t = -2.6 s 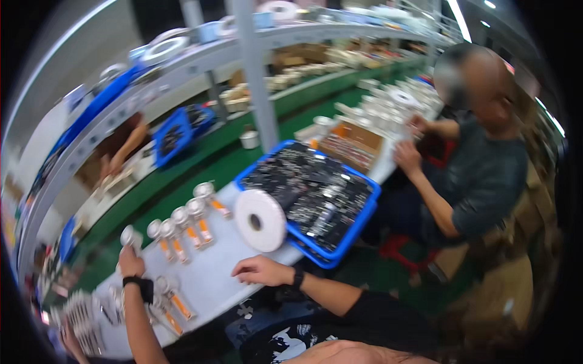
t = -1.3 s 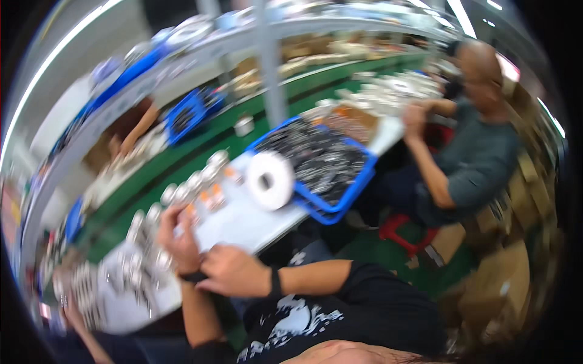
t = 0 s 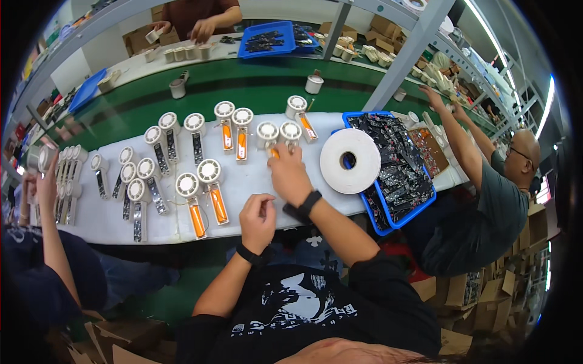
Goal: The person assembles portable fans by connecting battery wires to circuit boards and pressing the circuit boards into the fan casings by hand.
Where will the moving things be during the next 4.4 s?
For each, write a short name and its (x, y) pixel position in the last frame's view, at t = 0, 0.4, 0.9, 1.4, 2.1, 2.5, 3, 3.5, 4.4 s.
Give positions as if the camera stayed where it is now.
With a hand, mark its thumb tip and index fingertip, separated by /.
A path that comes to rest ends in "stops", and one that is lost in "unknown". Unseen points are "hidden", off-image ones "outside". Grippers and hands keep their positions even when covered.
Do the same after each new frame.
white handheld fan with orange battery: (270, 140) (272, 175) stops
white handheld fan with orange battery: (291, 139) (291, 164) stops
narrow black circuit board: hidden hidden hidden (253, 230) (267, 202) (260, 202) (260, 201) (264, 203) (269, 206)
left hand: (273, 202)/(273, 199) (283, 207)/(275, 194) (283, 216)/(275, 196) (241, 200)/(256, 196) (260, 202)/(266, 187) (254, 192)/(261, 178) (255, 193)/(258, 179) (261, 196)/(262, 183) (268, 198)/(269, 189)
right hand: (277, 170)/(272, 166) (404, 163)/(406, 155) (433, 157)/(431, 148) (282, 219)/(269, 207) (276, 182)/(275, 176) (274, 185)/(272, 178) (270, 186)/(266, 176) (276, 185)/(272, 180) (279, 184)/(269, 178)

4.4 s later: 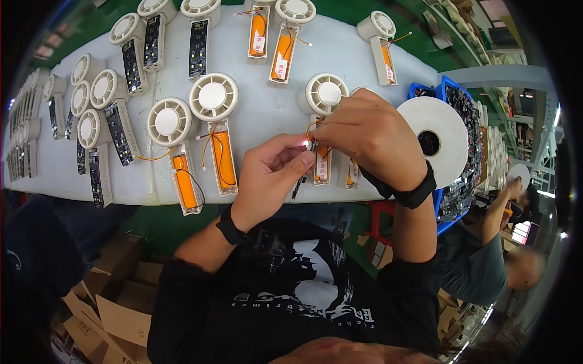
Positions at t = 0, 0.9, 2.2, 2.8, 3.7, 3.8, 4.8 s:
white handheld fan with orange battery: (324, 122) (324, 122) (324, 122) (324, 122) (324, 122) (324, 122) (314, 109)
narrow black circuit board: (304, 167) (295, 163) (298, 159) (301, 169) (347, 151) (347, 147) (325, 144)
left hand: (306, 157)/(310, 139) (299, 153)/(307, 128) (299, 146)/(300, 120) (307, 153)/(311, 129) (329, 181)/(344, 145) (321, 164)/(355, 134) (313, 116)/(334, 75)
right hand: (334, 144)/(321, 130) (322, 134)/(323, 114) (321, 138)/(322, 130) (330, 143)/(322, 132) (342, 171)/(349, 144) (346, 164)/(354, 139) (315, 165)/(334, 161)

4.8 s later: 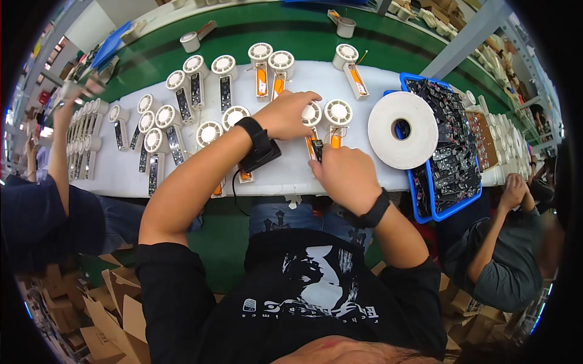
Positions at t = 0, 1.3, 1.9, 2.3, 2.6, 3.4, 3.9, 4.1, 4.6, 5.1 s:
white handheld fan with orange battery: (312, 130) (312, 132) (313, 136) (312, 135) (305, 131) (145, 67) (162, 85) stops
narrow black circuit board: (317, 149) (312, 144) (315, 156) (314, 152) (308, 145) (210, 105) (167, 91) stops
left hand: (309, 134)/(321, 102) (306, 142)/(314, 96) (308, 144)/(316, 97) (301, 138)/(309, 101) (309, 164)/(312, 149) (159, 75)/(156, 76) (160, 80)/(165, 78) (205, 36)/(207, 29) (244, 30)/(236, 21) (350, 68)/(349, 53)
right hand: (313, 166)/(329, 163) (304, 158)/(316, 149) (317, 181)/(320, 149) (322, 168)/(326, 144) (347, 154)/(343, 148) (349, 160)/(346, 158) (349, 164)/(347, 162) (347, 164)/(346, 162) (341, 162)/(340, 159) (373, 168)/(375, 156)

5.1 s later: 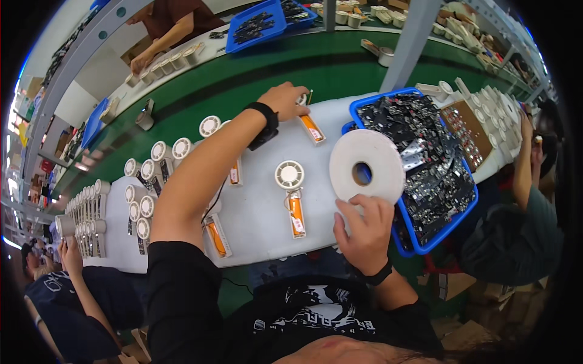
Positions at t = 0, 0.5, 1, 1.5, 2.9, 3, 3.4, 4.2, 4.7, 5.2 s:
white handheld fan with orange battery: (306, 115) (258, 147) (261, 155) (261, 155) (285, 186) (285, 195) (280, 189) stops
white handheld fan with orange battery: (219, 142) (219, 142) (219, 142) (216, 133) (241, 209) (239, 219) stops
white handheld fan with orange battery: (235, 166) (235, 166) (235, 166) (238, 147) (268, 205) (268, 215) (240, 233) stops
large white tape roll: (365, 170) (372, 175) (349, 142) (348, 137) stops
narrow black circuit board: hidden hidden hidden hidden hidden hidden hidden (320, 274) (250, 266) (241, 244)
left hand: (305, 110)/(302, 92) (258, 135)/(268, 120) (283, 169)/(292, 146) (254, 152)/(249, 115) (269, 206)/(254, 177) (268, 213)/(254, 183) (267, 263)/(269, 235) (291, 277)/(291, 269) (249, 264)/(246, 257) (245, 252)/(239, 232)
right hand: (341, 219)/(338, 208) (355, 226)/(358, 210) (340, 196)/(340, 184) (292, 192)/(292, 166) (272, 175)/(272, 156) (278, 183)/(276, 163) (419, 198)/(427, 175) (346, 275)/(338, 267) (247, 232)/(227, 224) (245, 225)/(239, 219)

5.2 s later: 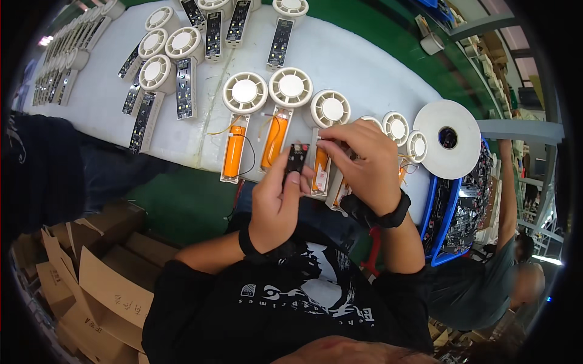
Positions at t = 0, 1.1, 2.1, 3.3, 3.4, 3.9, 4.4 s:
narrow black circuit board: (294, 164) (296, 161) (301, 154) (302, 156) (302, 154) (306, 158) (306, 157)
left hand: (296, 177)/(300, 148) (295, 174)/(294, 142) (300, 155)/(312, 134) (306, 155)/(313, 134) (306, 156)/(312, 134) (307, 165)/(313, 143) (307, 166)/(314, 147)
right hand: (324, 146)/(327, 137) (328, 153)/(315, 139) (335, 144)/(336, 129) (326, 148)/(327, 141) (326, 151)/(327, 144) (332, 154)/(323, 142) (327, 157)/(323, 147)

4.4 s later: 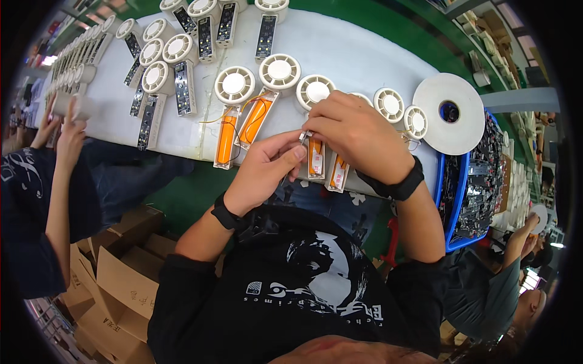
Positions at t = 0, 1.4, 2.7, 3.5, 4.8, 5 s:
narrow black circuit board: (302, 143) (337, 140) (325, 150) (314, 134) (311, 143) (311, 144)
left hand: (302, 151)/(310, 133) (311, 127)/(338, 105) (312, 116)/(336, 92) (302, 124)/(335, 78) (296, 126)/(334, 76) (295, 129)/(334, 79)
right hand: (320, 140)/(314, 130) (342, 159)/(350, 141) (316, 166)/(335, 153) (301, 164)/(320, 142) (314, 172)/(319, 136) (316, 173)/(320, 133)

